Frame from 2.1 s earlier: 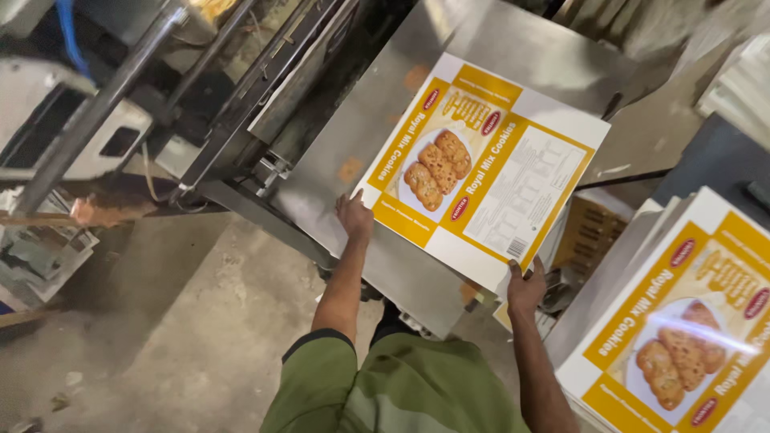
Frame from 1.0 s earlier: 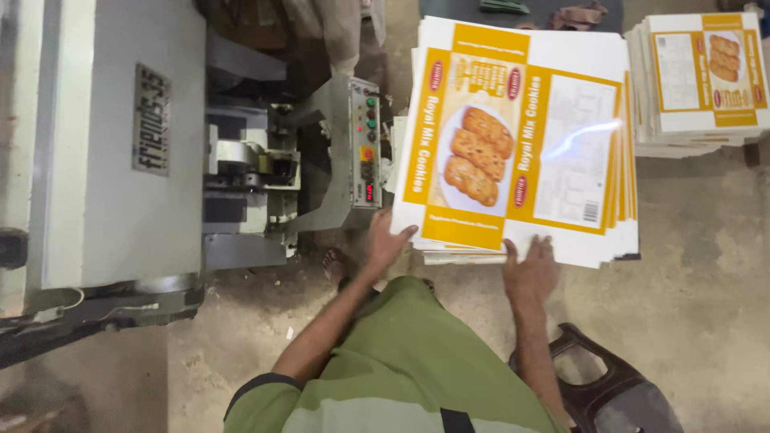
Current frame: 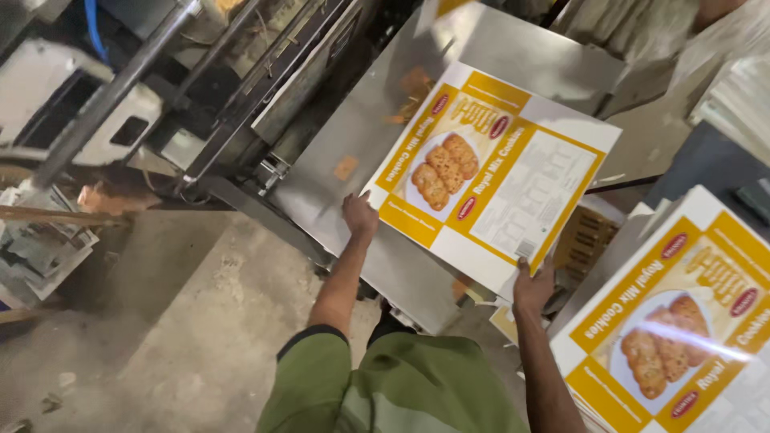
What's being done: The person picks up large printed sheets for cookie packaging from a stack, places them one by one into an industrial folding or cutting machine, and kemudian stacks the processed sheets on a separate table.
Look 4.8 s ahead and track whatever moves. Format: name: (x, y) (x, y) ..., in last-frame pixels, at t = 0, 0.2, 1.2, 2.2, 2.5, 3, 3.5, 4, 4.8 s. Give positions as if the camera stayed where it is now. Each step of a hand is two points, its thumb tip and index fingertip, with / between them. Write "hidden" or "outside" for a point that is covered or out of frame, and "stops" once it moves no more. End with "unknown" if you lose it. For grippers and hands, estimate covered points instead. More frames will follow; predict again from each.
printed cookie box sheet: (493, 178) (466, 170) hidden hidden hidden hidden hidden hidden hidden
printed cookie box sheet: (698, 349) (698, 349) outside (482, 165) (464, 163) (438, 158) (410, 153) (377, 146) hidden
printed cookie box sheet: hidden hidden hidden (674, 331) (674, 331) (711, 341) (697, 304) (620, 195) (444, 163)
left hand: (368, 205)/(368, 191) (350, 205)/(350, 193) (557, 346)/(552, 320) (364, 197)/(364, 183) (344, 198)/(342, 186) (380, 188)/(385, 179) (577, 319)/(581, 290) (472, 196)/(472, 166) (339, 173)/(333, 173)
right hand: (524, 260)/(548, 253) (503, 264)/(515, 255) (654, 427)/outside (513, 254)/(531, 245) (496, 255)/(503, 247) (650, 362)/(682, 361) outside (669, 341)/(674, 327) (496, 233)/(507, 220)

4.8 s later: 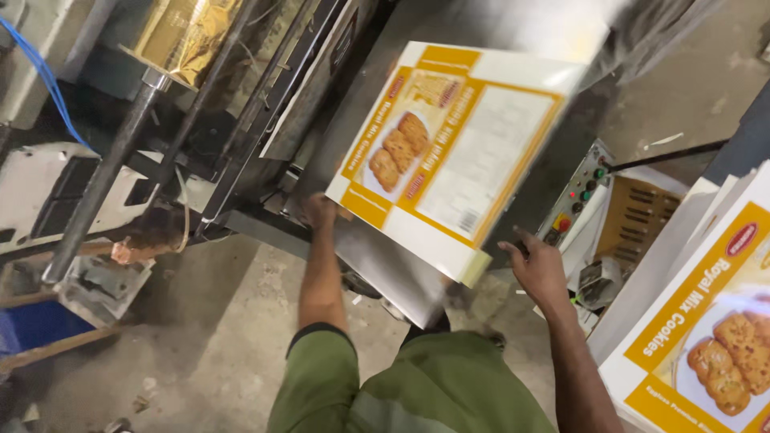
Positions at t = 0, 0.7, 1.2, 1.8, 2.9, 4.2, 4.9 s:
printed cookie box sheet: (728, 343) outside (743, 290) (477, 146) hidden hidden hidden
printed cookie box sheet: hidden hidden (768, 308) (768, 308) (725, 261) (479, 147) hidden
printed cookie box sheet: hidden hidden hidden hidden hidden (731, 294) outside
left hand: (331, 189)/(326, 190) (605, 336)/(595, 304) (591, 263)/(596, 223) (361, 194)/(357, 179) (604, 326)/(589, 291) (354, 186)/(351, 175) (575, 290)/(564, 261)
right hand: (503, 245)/(515, 228) (707, 421)/outside outside (526, 237)/(542, 226) (704, 406)/(764, 426) (515, 226)/(524, 219) (694, 387)/(747, 405)

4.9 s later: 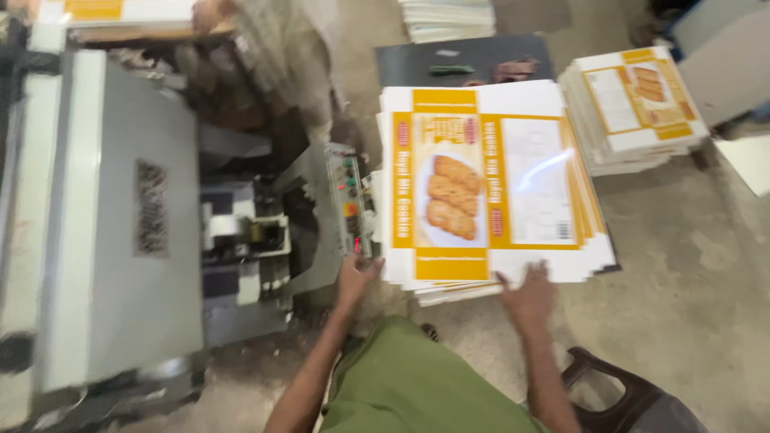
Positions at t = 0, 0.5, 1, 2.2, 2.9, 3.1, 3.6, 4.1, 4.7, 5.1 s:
printed cookie box sheet: (481, 183) (458, 191) (243, 163) hidden (76, 244) (76, 244) hidden hidden hidden hidden
printed cookie box sheet: hidden hidden (451, 192) (479, 176) (348, 145) (270, 139) (235, 168) (198, 178) (143, 193) (86, 208)
printed cookie box sheet: hidden hidden hidden hidden (501, 171) (501, 171) (501, 171) (483, 159) (465, 152) (362, 133)
left hand: (382, 259)/(364, 244) (349, 215)/(337, 190) (184, 259)/(176, 245) (379, 246)/(370, 237) (235, 208)/(216, 184) (194, 241)/(178, 226) (175, 264)/(168, 256) (122, 242)/(123, 231) (389, 227)/(379, 210) (233, 195)/(212, 172)
right hand: (500, 275)/(535, 264) (539, 264)/(545, 255) (345, 211)/(357, 193) (500, 257)/(530, 245) (461, 226)/(465, 214) (386, 199)/(397, 183) (313, 211)/(320, 202) (396, 200)/(410, 181) (509, 235)/(531, 226) (452, 210)/(455, 200)

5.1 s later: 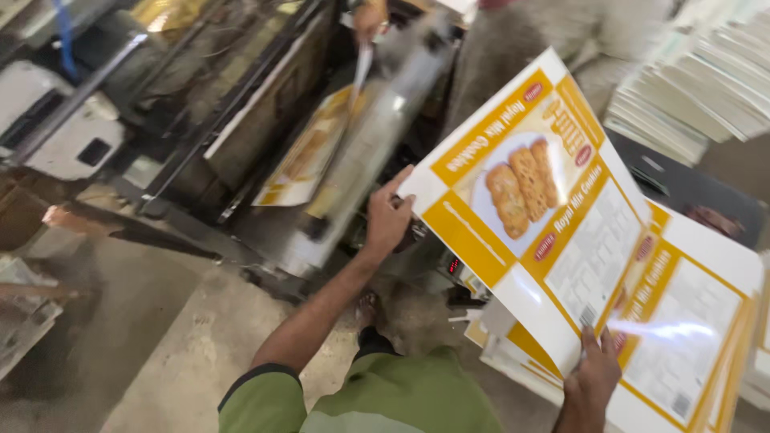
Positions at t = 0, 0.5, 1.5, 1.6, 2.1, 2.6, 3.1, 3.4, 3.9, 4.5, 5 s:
printed cookie box sheet: (541, 210) (414, 174) hidden hidden (305, 163) hidden hidden hidden hidden hidden hidden
printed cookie box sheet: (656, 325) (656, 325) (622, 306) (633, 303) (570, 201) (405, 145) (361, 72) (361, 72) (361, 72) (361, 72) hidden
printed cookie box sheet: hidden hidden hidden hidden (648, 310) (648, 310) (648, 310) (627, 267) (639, 278) (485, 157) (413, 169)
left hand: (411, 201)/(409, 174) (324, 209)/(314, 198) (511, 327)/(503, 304) (511, 325)/(503, 298) (436, 188)/(435, 161) (324, 204)/(321, 192) (295, 183)/(294, 178) (407, 191)/(412, 185) (535, 285)/(532, 263) (364, 183)/(365, 170) (309, 202)/(308, 195)
right hand: (588, 333)/(593, 324) (451, 240)/(464, 236) (596, 395)/(630, 408) (602, 395)/(630, 405) (599, 324)/(605, 316) (457, 238)/(473, 232) (460, 240)/(466, 230) (610, 324)/(646, 327) (646, 379)/(674, 388) (525, 241)/(542, 234) (440, 222)/(448, 219)

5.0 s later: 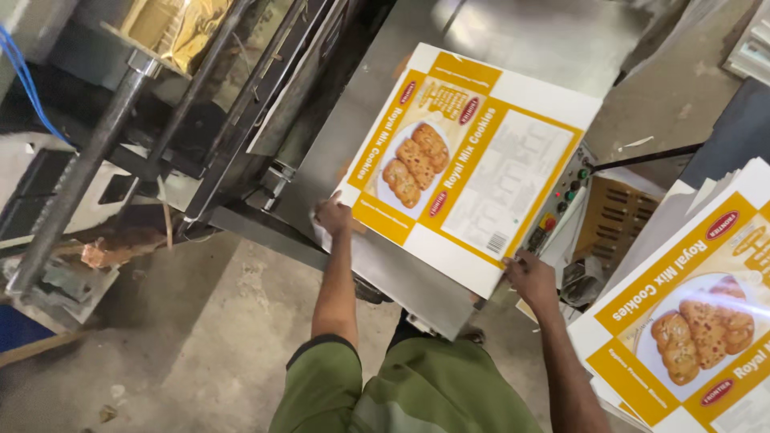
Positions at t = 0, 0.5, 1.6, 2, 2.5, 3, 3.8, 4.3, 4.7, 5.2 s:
printed cookie box sheet: (466, 168) hidden (366, 134) hidden hidden hidden hidden hidden hidden hidden
printed cookie box sheet: (716, 337) (753, 332) (604, 176) (479, 158) (407, 130) (407, 130) (407, 130) hidden hidden hidden
printed cookie box sheet: hidden hidden (750, 347) (750, 347) (750, 347) outside (598, 162) (469, 154) (435, 108) (435, 108)
printed cookie box sheet: hidden hidden hidden hidden hidden hidden (734, 327) (734, 327) (734, 327) (747, 293)
left hand: (338, 202)/(336, 192) (385, 203)/(389, 199) (430, 199)/(428, 178) (358, 198)/(356, 186) (320, 167)/(323, 163) (590, 326)/(578, 295) (422, 181)/(421, 157) (349, 193)/(348, 179) (357, 183)/(361, 169) (581, 300)/(574, 276)
right hand: (501, 257)/(510, 249) (715, 395)/(731, 390) (649, 323)/(683, 323) (519, 255)/(536, 245) (551, 296)/(560, 273) (688, 420)/(736, 431) (634, 293)/(653, 282) (513, 240)/(520, 232) (586, 282)/(600, 262) (678, 396)/(718, 402)

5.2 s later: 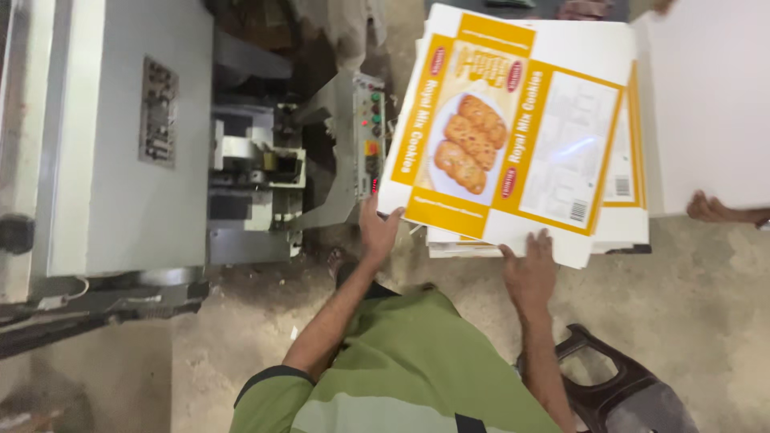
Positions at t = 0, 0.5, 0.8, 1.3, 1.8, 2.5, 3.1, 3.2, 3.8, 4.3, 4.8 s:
printed cookie box sheet: (505, 135) (466, 133) (307, 84) (257, 118) hidden hidden hidden hidden hidden hidden hidden
printed cookie box sheet: hidden (497, 156) (497, 156) (497, 156) (483, 131) (465, 138) (280, 98) (268, 103) (153, 101) hidden hidden
printed cookie box sheet: hidden hidden hidden hidden hidden hidden (529, 143) (529, 143) (529, 143) (522, 122) (485, 108)
left hand: (400, 211)/(384, 194) (327, 154)/(315, 123) (201, 179)/(191, 162) (174, 206)/(171, 196) (158, 183)/(154, 173) (352, 160)/(342, 135) (190, 182)/(184, 168) (189, 188)/(180, 176) (73, 160)/(68, 145) (411, 202)/(396, 185) (345, 126)/(340, 102)
right hand: (505, 245)/(534, 233) (529, 242)/(540, 221) (394, 169)/(409, 152) (311, 172)/(319, 165) (430, 194)/(456, 171) (535, 236)/(558, 231) (333, 154)/(346, 134) (328, 164)/(343, 149) (302, 204)/(299, 172) (527, 219)/(560, 213) (547, 205)/(573, 202)

